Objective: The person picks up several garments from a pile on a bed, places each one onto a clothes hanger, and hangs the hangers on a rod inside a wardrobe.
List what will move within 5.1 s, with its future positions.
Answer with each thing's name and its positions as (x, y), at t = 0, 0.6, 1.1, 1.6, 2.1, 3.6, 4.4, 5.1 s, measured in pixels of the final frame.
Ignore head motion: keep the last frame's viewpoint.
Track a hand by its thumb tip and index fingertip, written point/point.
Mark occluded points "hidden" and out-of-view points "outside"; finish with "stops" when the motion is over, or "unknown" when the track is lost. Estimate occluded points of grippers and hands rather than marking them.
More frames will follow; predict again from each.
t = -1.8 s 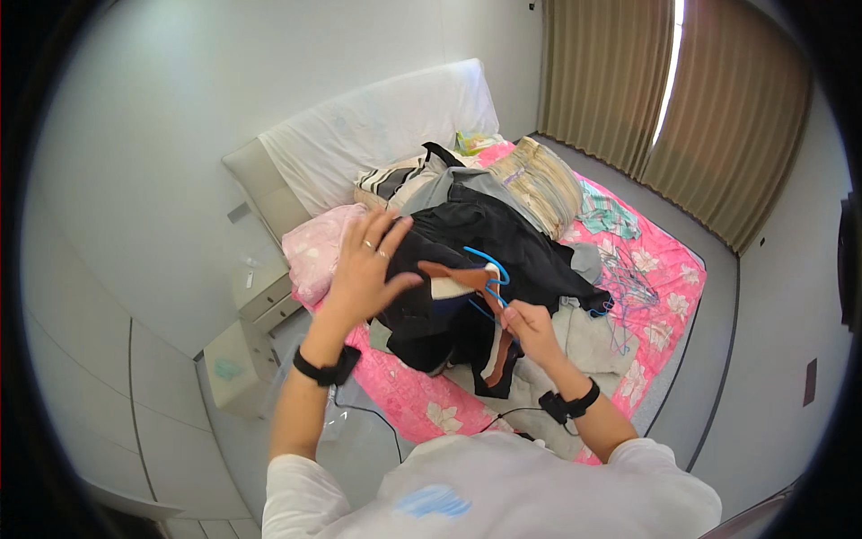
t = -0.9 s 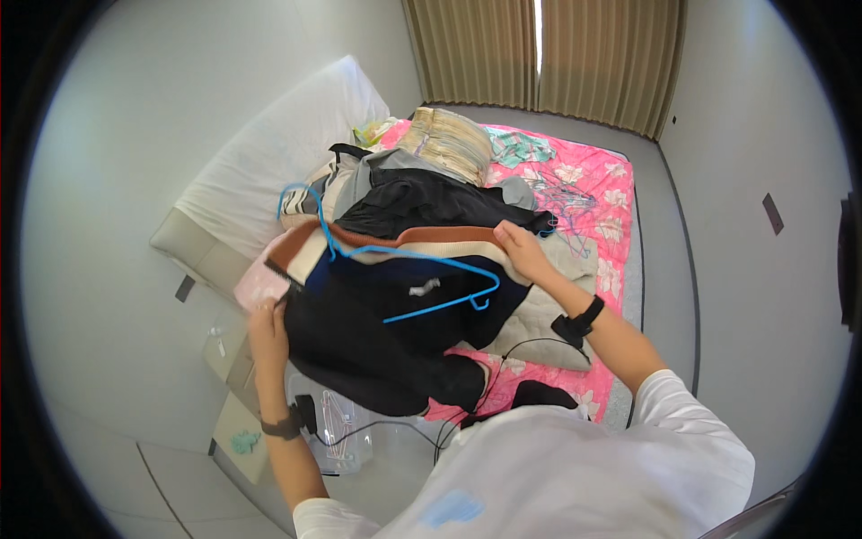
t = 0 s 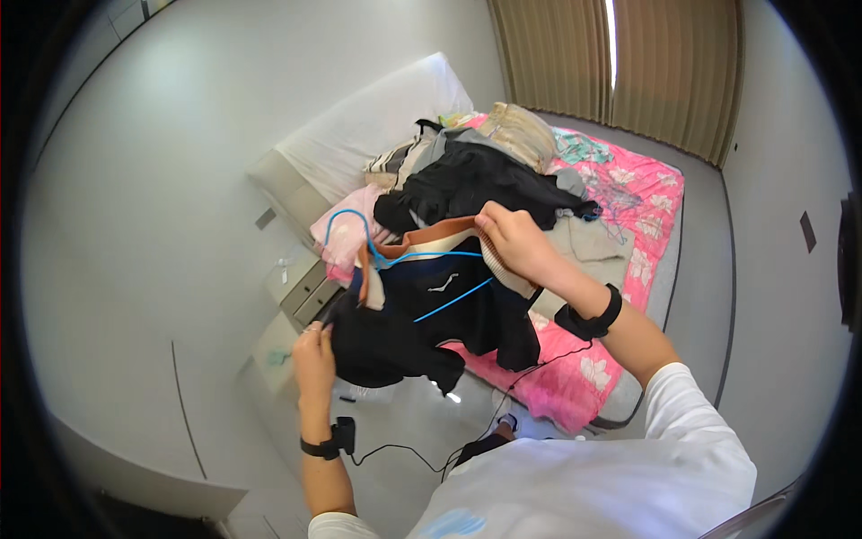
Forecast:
black jacket with brown and cream collar: (431, 310) (393, 482) outside outside outside hidden hidden hidden
blue plastic hanger: (415, 274) (330, 414) outside outside hidden hidden hidden hidden
left hand: (325, 326)/(322, 335) (316, 470)/(321, 483) outside outside unknown
right hand: (479, 218)/(487, 221) (381, 409)/(386, 411) outside outside unknown

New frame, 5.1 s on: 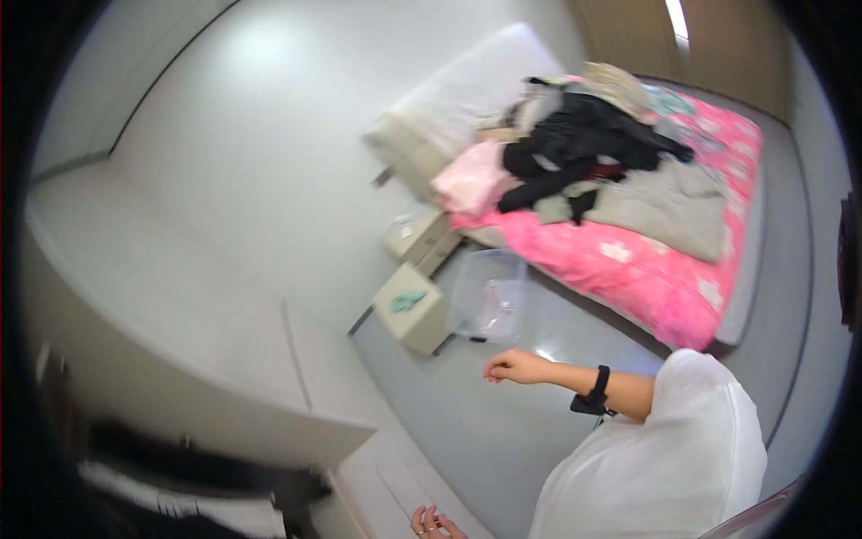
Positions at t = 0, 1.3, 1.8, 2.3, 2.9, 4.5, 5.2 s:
black jeans: (606, 132) (606, 132) (606, 132) (606, 132) (606, 132) (605, 156) (645, 161)
pink plastic hanger: hidden hidden (709, 178) (709, 178) (709, 178) (708, 186) (715, 141)
dark gray garment: hidden hidden (547, 149) (547, 149) (547, 149) (547, 149) (623, 102)
light blue plastic hanger: hidden hidden (704, 169) (704, 169) (704, 169) (704, 169) (697, 144)
left hand: (440, 520)/(431, 509) (543, 202)/(546, 198) (568, 178)/(570, 176) (582, 175)/(580, 174) (565, 199)/(562, 204) (573, 158)/(558, 166) (637, 185)/(630, 189)
right hand: (492, 371)/(488, 374) outside (748, 23)/(751, 32) (737, 197)/(741, 196) (732, 215)/(736, 218) (710, 210)/(716, 214) (712, 159)/(712, 159)

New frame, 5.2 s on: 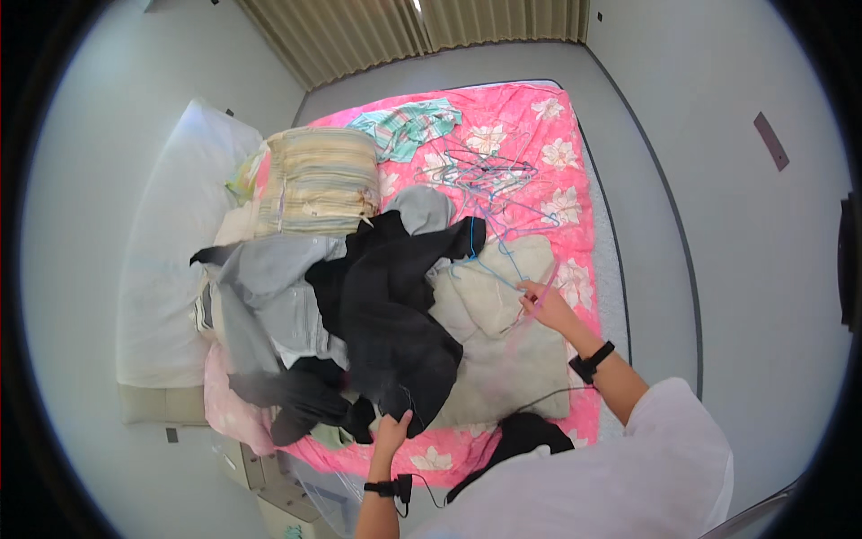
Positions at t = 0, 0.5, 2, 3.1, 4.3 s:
black jeans: (401, 330) (417, 346) (411, 357) (411, 357) (441, 371)
pink plastic hanger: (528, 267) (527, 267) (587, 286) (451, 403) (453, 422)
dark gray garment: (307, 402) (333, 490) stops
left hand: (409, 413)/(402, 408) (416, 436)/(409, 430) (456, 294)/(459, 294) (400, 411)/(408, 409) (494, 454)/(495, 444)
right hand: (525, 295)/(526, 291) (506, 281)/(501, 283) (566, 325)/(563, 325) (540, 416)/(526, 413) (485, 416)/(482, 394)

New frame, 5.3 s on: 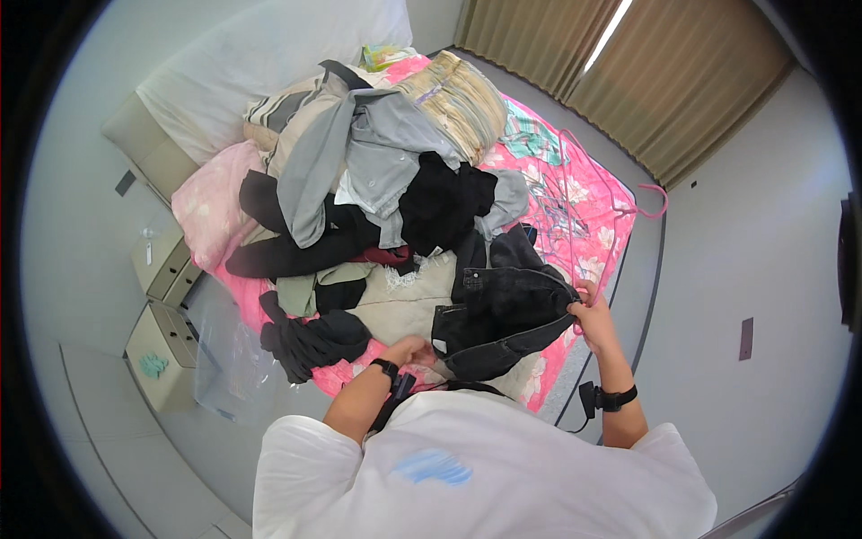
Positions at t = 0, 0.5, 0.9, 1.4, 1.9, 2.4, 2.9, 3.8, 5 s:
black jeans: (501, 310) (514, 308) (503, 291) (509, 288) (484, 264) (483, 259) (402, 220) (331, 287) (329, 324)
pink plastic hanger: (593, 216) (623, 230) (546, 315) (510, 288) (489, 283) (511, 268) (477, 149) (317, 229) (357, 323)
left hand: (435, 342)/(434, 353) (449, 327)/(448, 332) (477, 244)/(477, 242) (509, 251)/(516, 242) (495, 187)/(498, 181) (490, 226)/(488, 201) (369, 106)/(338, 88) (246, 259)/(232, 258) (249, 285)/(216, 277)
right hand: (571, 309)/(572, 286) (585, 320)/(592, 297) (566, 385)/(561, 378) (516, 342)/(507, 335) (520, 350)/(512, 342) (518, 325)/(510, 311) (450, 295)/(448, 273) (386, 233)/(371, 200) (438, 331)/(445, 316)

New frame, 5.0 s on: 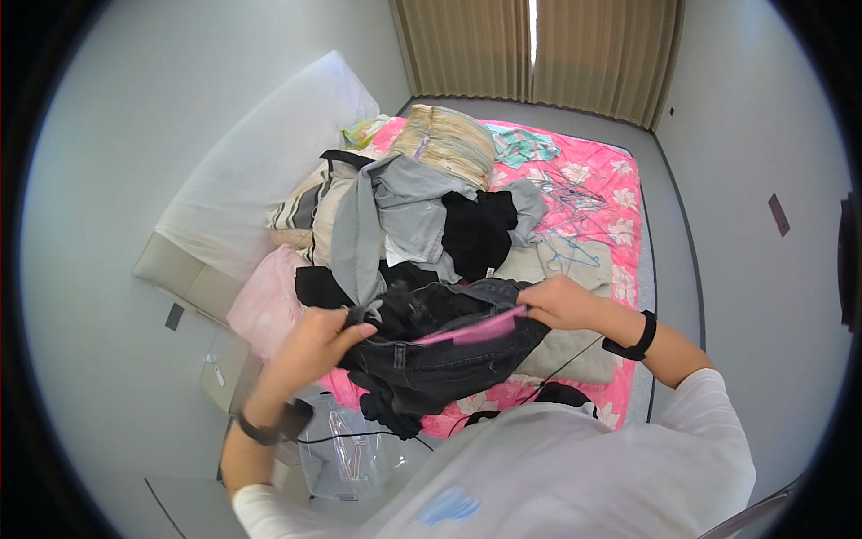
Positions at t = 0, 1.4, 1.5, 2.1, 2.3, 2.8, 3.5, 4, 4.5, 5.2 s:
black jeans: (438, 348) (482, 308) (485, 309) outside outside hidden hidden hidden hidden hidden
pink plastic hanger: (465, 327) (512, 136) (511, 124) (616, 494) outside hidden hidden hidden hidden hidden
left hand: (373, 328)/(337, 338) (355, 264)/(328, 242) (343, 257)/(321, 237) outside outside unknown
right hand: (524, 313)/(524, 300) (565, 165)/(556, 180) (577, 154)/(566, 170) (662, 523)/(654, 512) outside unknown

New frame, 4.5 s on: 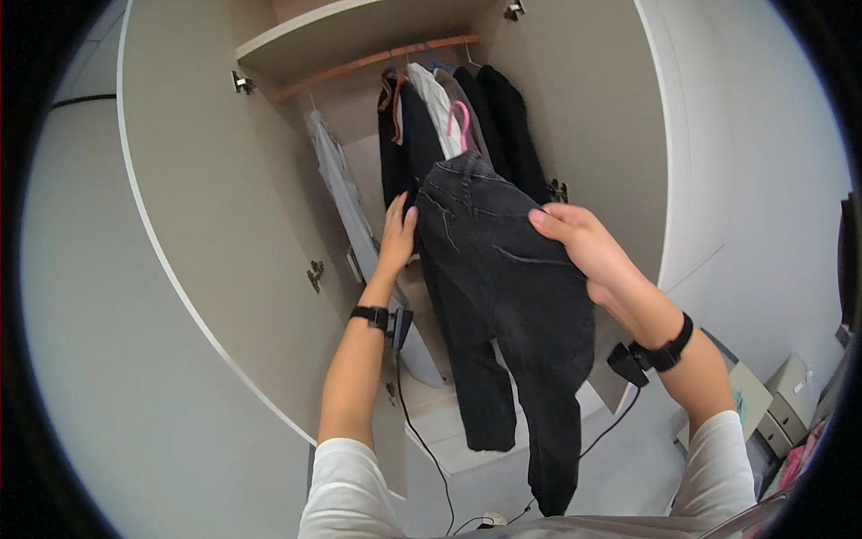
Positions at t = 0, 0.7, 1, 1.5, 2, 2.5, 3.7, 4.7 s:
black jeans: (509, 296) (365, 214) (371, 199) (395, 209) (418, 198) hidden hidden hidden
pink plastic hanger: (463, 148) (330, 76) (345, 71) (357, 82) hidden hidden hidden hidden
gray sweatpants on a hanger: (353, 222) (331, 218) (330, 206) (332, 214) (332, 214) hidden hidden hidden
left hand: (411, 217)/(401, 201) (369, 299)/(346, 286) (378, 304)/(353, 288) (399, 307)/(372, 292) (526, 366)/(523, 347) (742, 517)/(750, 504) unknown
right hand: (528, 213)/(520, 232) (340, 94)/(348, 99) (358, 88)/(365, 89) (380, 146)/(394, 119) (652, 423)/(651, 415) unknown

